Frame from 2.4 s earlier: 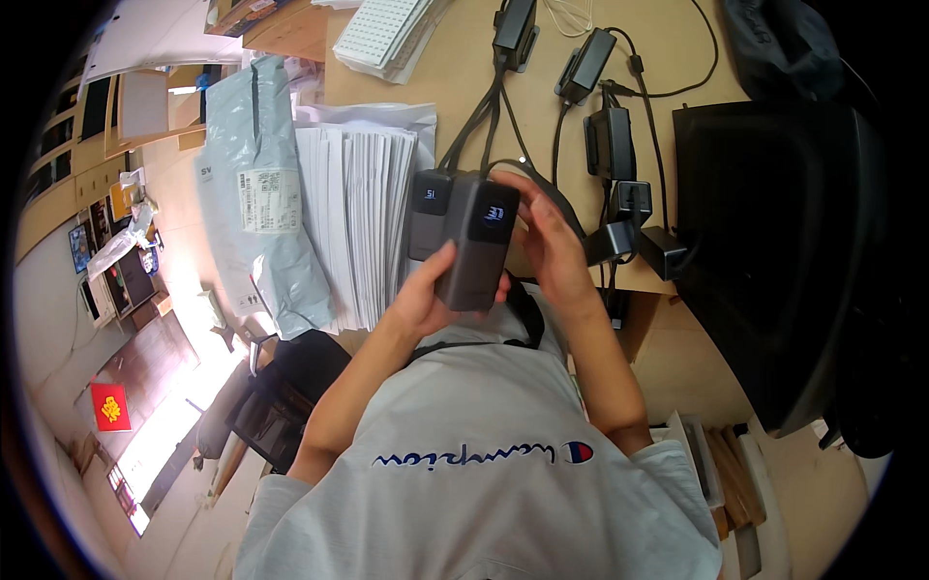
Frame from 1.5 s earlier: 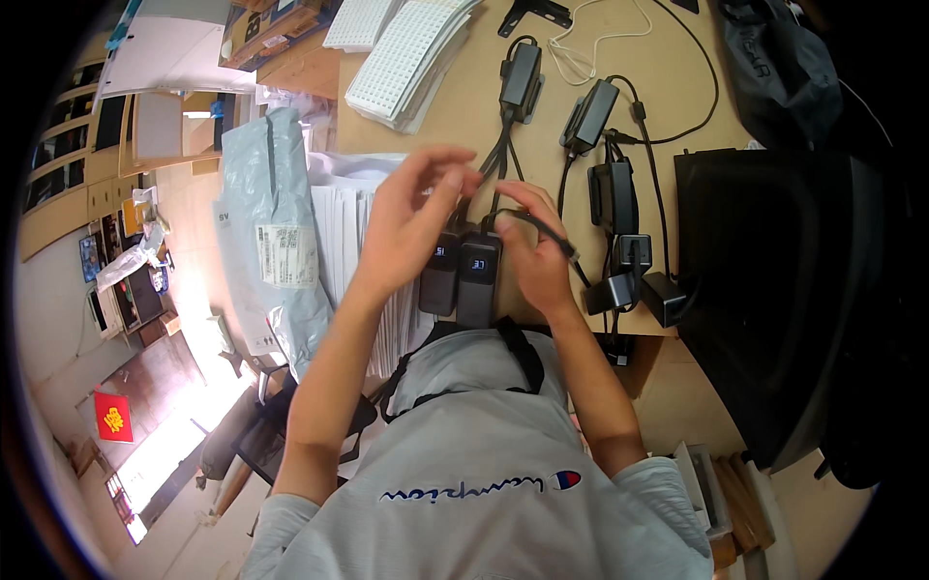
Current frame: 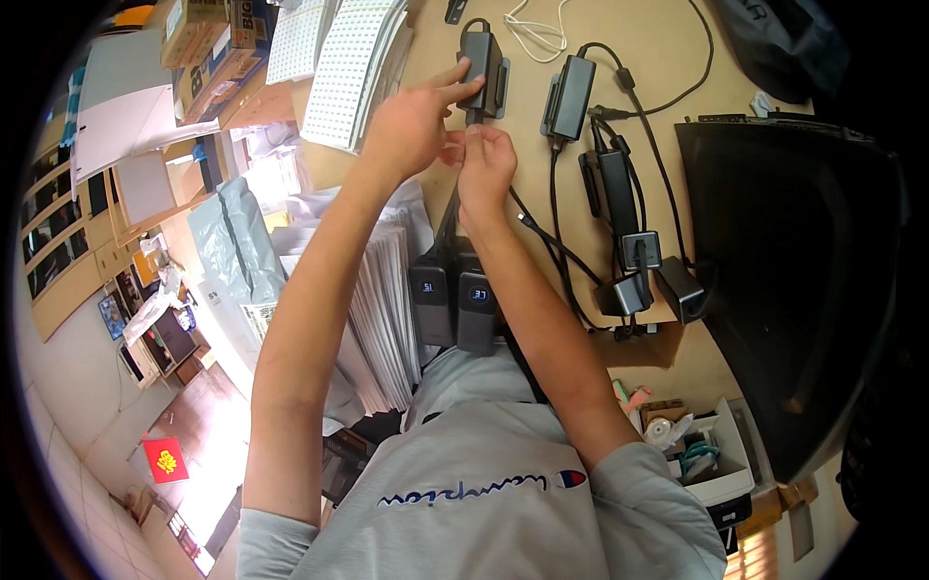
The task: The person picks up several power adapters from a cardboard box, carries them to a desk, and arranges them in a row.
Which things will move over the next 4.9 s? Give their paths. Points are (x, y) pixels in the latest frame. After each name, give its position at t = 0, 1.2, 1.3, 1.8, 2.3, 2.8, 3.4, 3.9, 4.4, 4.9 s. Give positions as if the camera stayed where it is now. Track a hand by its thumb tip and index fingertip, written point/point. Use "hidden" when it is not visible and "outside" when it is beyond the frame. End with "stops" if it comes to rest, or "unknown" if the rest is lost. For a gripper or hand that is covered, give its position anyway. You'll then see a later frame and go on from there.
gray power bank with display: (624, 296) (631, 303) (643, 300) (634, 294) (592, 348) (541, 335) (534, 312) (525, 309) stops
left hand: (430, 113)/(478, 80) (500, 324)/(495, 285) (532, 336)/(542, 304) (557, 341)/(568, 324) (582, 359)/(574, 309) (539, 325)/(526, 296) (538, 311)/(530, 297) (519, 344)/(522, 334) (541, 144)/(571, 104) (546, 145)/(571, 104)
right hand: (475, 127)/(470, 128) (587, 320)/(615, 301) (599, 314)/(635, 301) (619, 308)/(640, 271) (583, 343)/(617, 310) (578, 296)/(571, 282) (568, 191)/(554, 189) (553, 146)/(551, 141) (553, 138)/(551, 134) (553, 134)/(552, 140)

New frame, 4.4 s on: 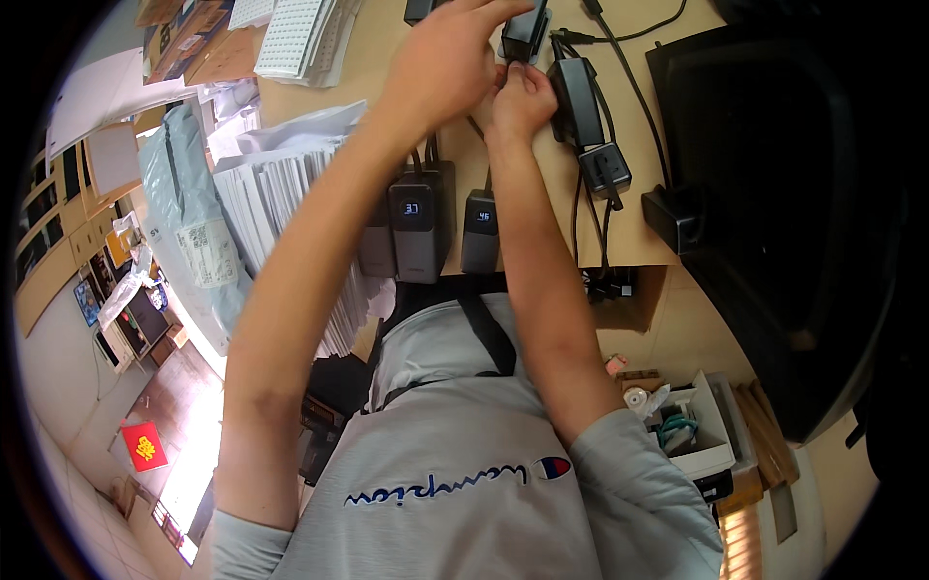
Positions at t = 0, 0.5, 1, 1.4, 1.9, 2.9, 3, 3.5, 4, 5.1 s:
gray power bank with display: (480, 232) (480, 232) (480, 232) (480, 232) (480, 232) (480, 232) (480, 232) (482, 222) (471, 207) (467, 215)
gray power bank with display: (604, 170) (604, 170) (604, 170) (604, 170) (604, 170) (604, 170) (604, 170) (621, 201) (566, 239) (509, 244)
black multi-port charger: (525, 29) (533, 31) (531, 32) (531, 35) (532, 15) (500, 20) (500, 17) (504, 29) stops
left hand: (493, 46)/(526, 8) (503, 60)/(531, 21) (484, 55)/(530, 19) (467, 63)/(538, 23) (515, 9)/outside (515, 38)/(463, 24) (528, 39)/(468, 7) (491, 281)/(500, 265) (490, 269)/(496, 246) (520, 278)/(487, 227)
right hand: (516, 66)/(515, 64) (516, 61)/(514, 67) (509, 67)/(513, 76) (512, 64)/(514, 72) (515, 66)/(517, 71) (482, 96)/(492, 94) (491, 150)/(508, 129) (613, 205)/(649, 186) (579, 233)/(609, 203) (512, 235)/(545, 197)

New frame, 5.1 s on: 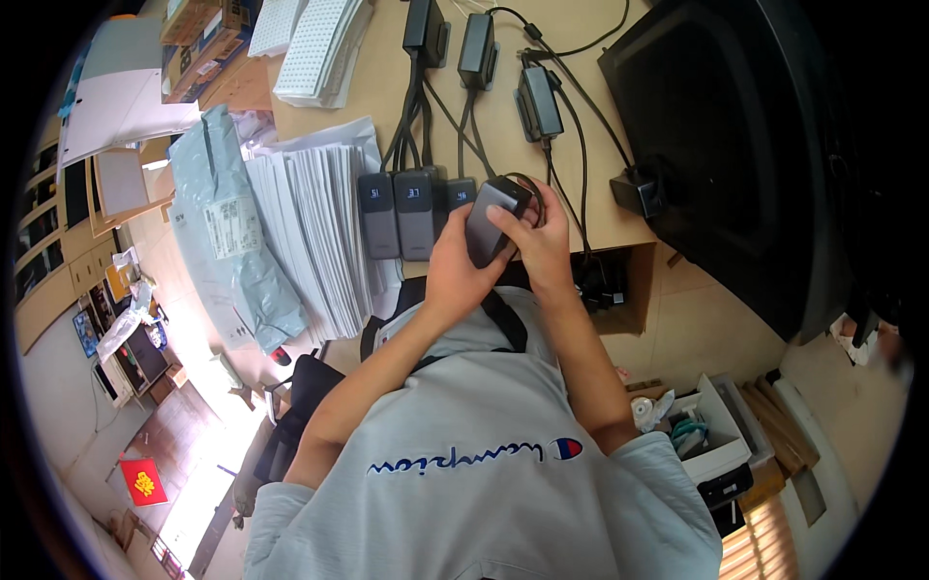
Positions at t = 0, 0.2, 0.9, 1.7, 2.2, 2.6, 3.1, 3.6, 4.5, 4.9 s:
gray power bank with display: (495, 220) (492, 225) (464, 223) stops
black multi-port charger: (476, 49) (476, 49) (476, 49) (476, 49) (476, 49) (476, 75) (474, 74) (477, 71) (477, 84) (477, 79)
left hand: (508, 252)/(475, 211) (502, 254)/(485, 217) (443, 236)/(435, 199) (473, 135)/(461, 140) (447, 98)/(445, 72) (439, 85)/(470, 57) (433, 102)/(469, 60) stops
right hand: (497, 208)/(522, 181) (518, 205)/(517, 178) (469, 203)/(488, 173) (480, 97)/(472, 104) (467, 97)/(468, 101) (464, 90)/(464, 99) (466, 89)/(469, 97) (450, 120)/(465, 120) (456, 133)/(464, 140) (465, 206)/(489, 180)

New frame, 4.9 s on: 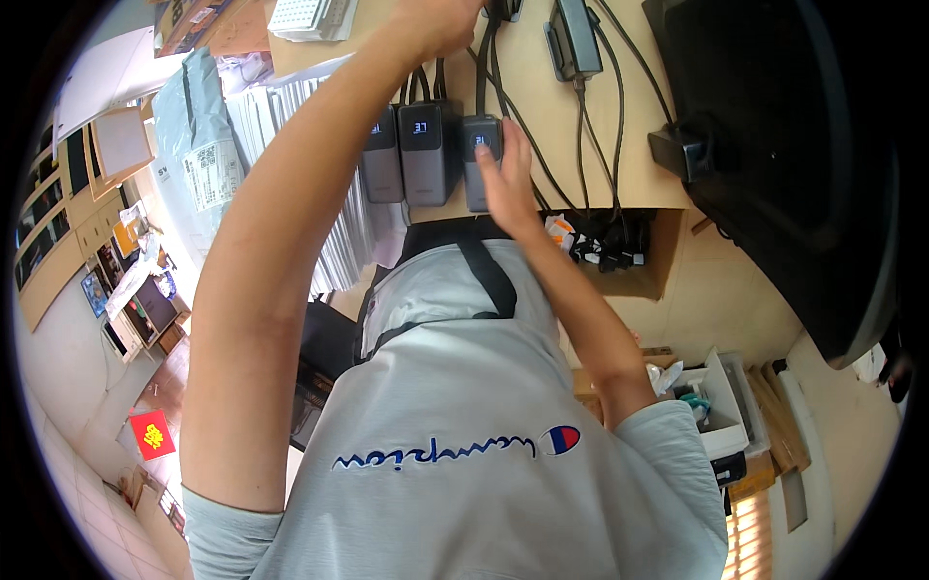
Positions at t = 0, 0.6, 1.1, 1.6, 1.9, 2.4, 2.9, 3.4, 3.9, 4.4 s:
gray power bank with display: (679, 152) (679, 152) (679, 152) (679, 152) (676, 149) (662, 170) (570, 210) (503, 197) (480, 154) (482, 144)
black multi-port charger: (504, 7) (508, 6) (504, 11) outside outside stops
left hand: (453, 25)/outside (451, 28)/outside (453, 28)/outside (455, 26)/outside (445, 29)/outside (497, 57)/(528, 2) (557, 239)/(573, 180) (470, 165)/(531, 190) (443, 197)/(457, 182) (499, 172)/(477, 94)
right hand: (484, 147)/(512, 120) (498, 208)/(507, 147) (497, 189)/(505, 137) (577, 93)/(625, 68) (660, 160)/(706, 139) (660, 178)/(687, 165) (593, 208)/(594, 185) (519, 149)/(504, 141) (478, 103)/(488, 96) (524, 18)/(509, 8)

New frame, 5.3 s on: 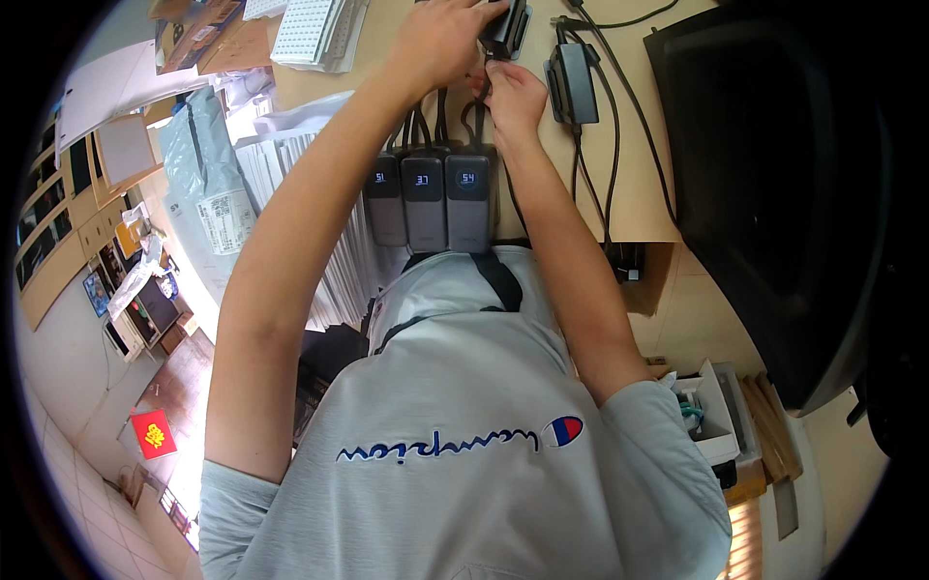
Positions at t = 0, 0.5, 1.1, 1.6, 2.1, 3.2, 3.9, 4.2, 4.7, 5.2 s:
black multi-port charger: (505, 29) (508, 30) (512, 29) (511, 42) (518, 5) hidden hidden hidden hidden hidden
bunch of dark power banks: hidden hidden hidden hidden hidden (607, 266) (619, 268) (613, 266) (607, 275) (582, 285)
left hand: (472, 50)/outside (479, 62)/(504, 5) (477, 55)/(506, 1) (481, 31)/outside (482, 4)/outside (475, 296)/(477, 283) (477, 288)/(479, 278) (478, 288)/(481, 278) (514, 275)/(516, 268) (582, 260)/(580, 278)
right hand: (492, 64)/(490, 65) (494, 62)/(494, 64) (502, 58)/(502, 57) (482, 154)/(507, 124) (519, 325)/(521, 321) (595, 262)/(608, 279) (609, 266)/(617, 278) (604, 265)/(610, 275) (600, 278)/(599, 282) (583, 299)/(584, 296)

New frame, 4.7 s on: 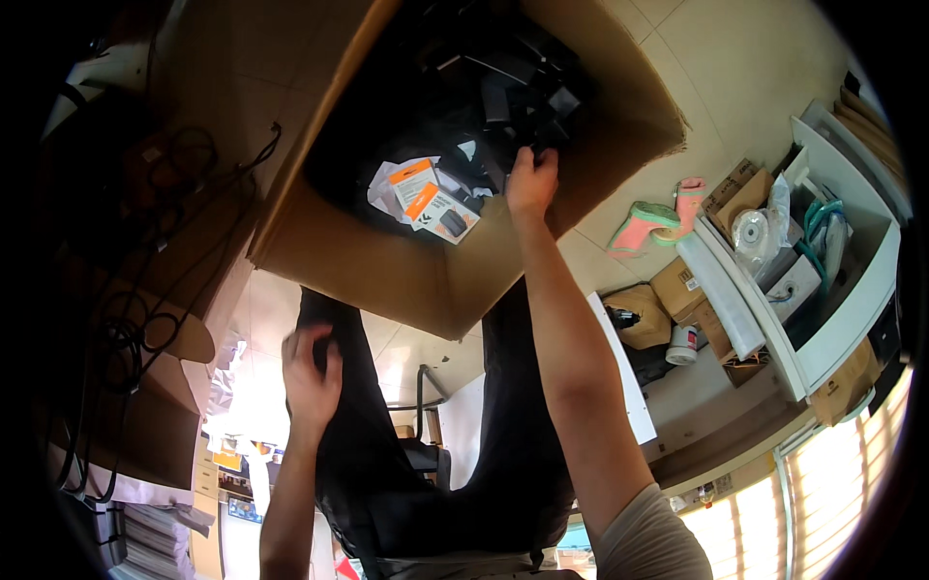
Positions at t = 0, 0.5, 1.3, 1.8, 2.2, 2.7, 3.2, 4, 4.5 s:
bunch of dark power banks: (534, 133) (471, 226) (455, 289) (474, 290) (475, 289) (493, 395) outside hidden hidden
pair of dark power banks: hidden hidden (474, 102) (476, 108) (491, 119) (340, 304) (220, 529) outside (145, 574)
left hand: (331, 346)/(327, 331) (412, 186)/(465, 206) (514, 142)/(502, 141) (502, 139)/(499, 147) (520, 121)/(516, 145) (359, 440)/(379, 428) (238, 554)/(259, 537) outside outside
right hand: (525, 151)/(537, 156) (489, 257)/(492, 243) (463, 326)/(473, 314) (467, 321)/(476, 316) (474, 317)/(483, 314) (499, 394)/(512, 387) outside unknown

